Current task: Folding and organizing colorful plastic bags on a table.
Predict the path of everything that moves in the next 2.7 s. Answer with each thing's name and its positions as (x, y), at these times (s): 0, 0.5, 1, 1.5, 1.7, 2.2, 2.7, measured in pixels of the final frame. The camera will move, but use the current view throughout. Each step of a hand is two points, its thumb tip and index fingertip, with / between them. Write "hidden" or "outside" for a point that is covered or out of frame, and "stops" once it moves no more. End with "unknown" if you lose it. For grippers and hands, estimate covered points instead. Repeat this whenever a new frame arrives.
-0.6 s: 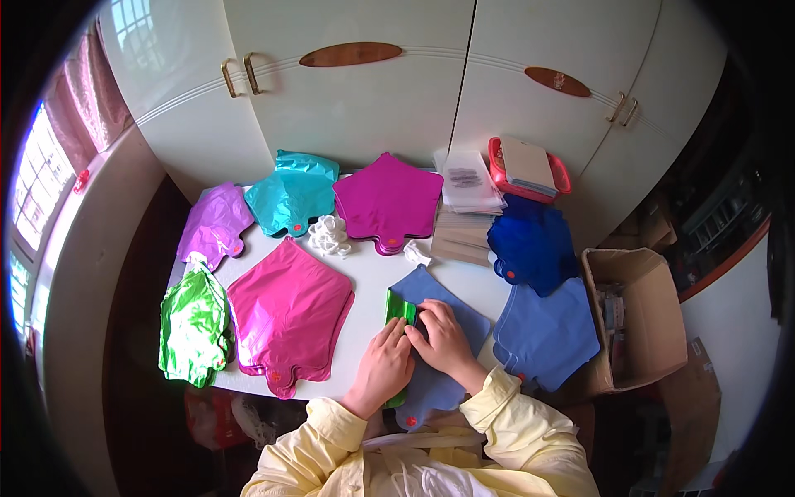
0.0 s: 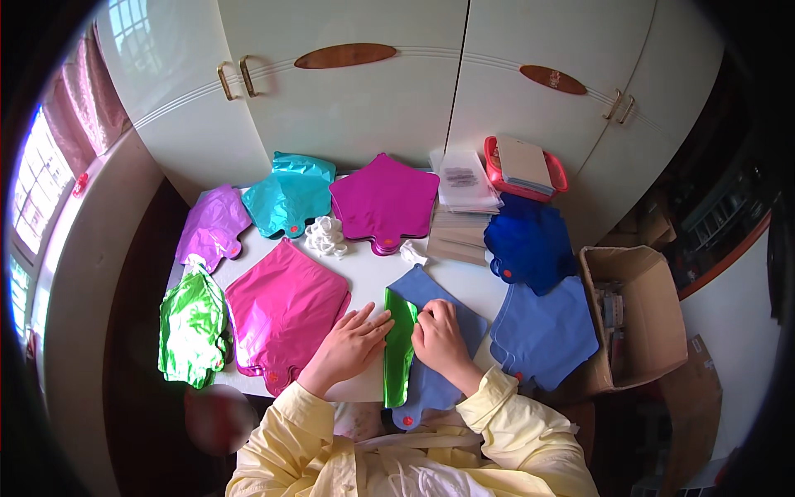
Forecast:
left hand: (381, 343)/(391, 321) (388, 349)/(395, 323) (389, 350)/(396, 322) (384, 340)/(385, 310) (380, 327)/(382, 297) (382, 325)/(380, 291) (393, 391)/(383, 334)
right hand: (419, 326)/(423, 322) (422, 326)/(425, 322) (399, 362)/(404, 330) unknown

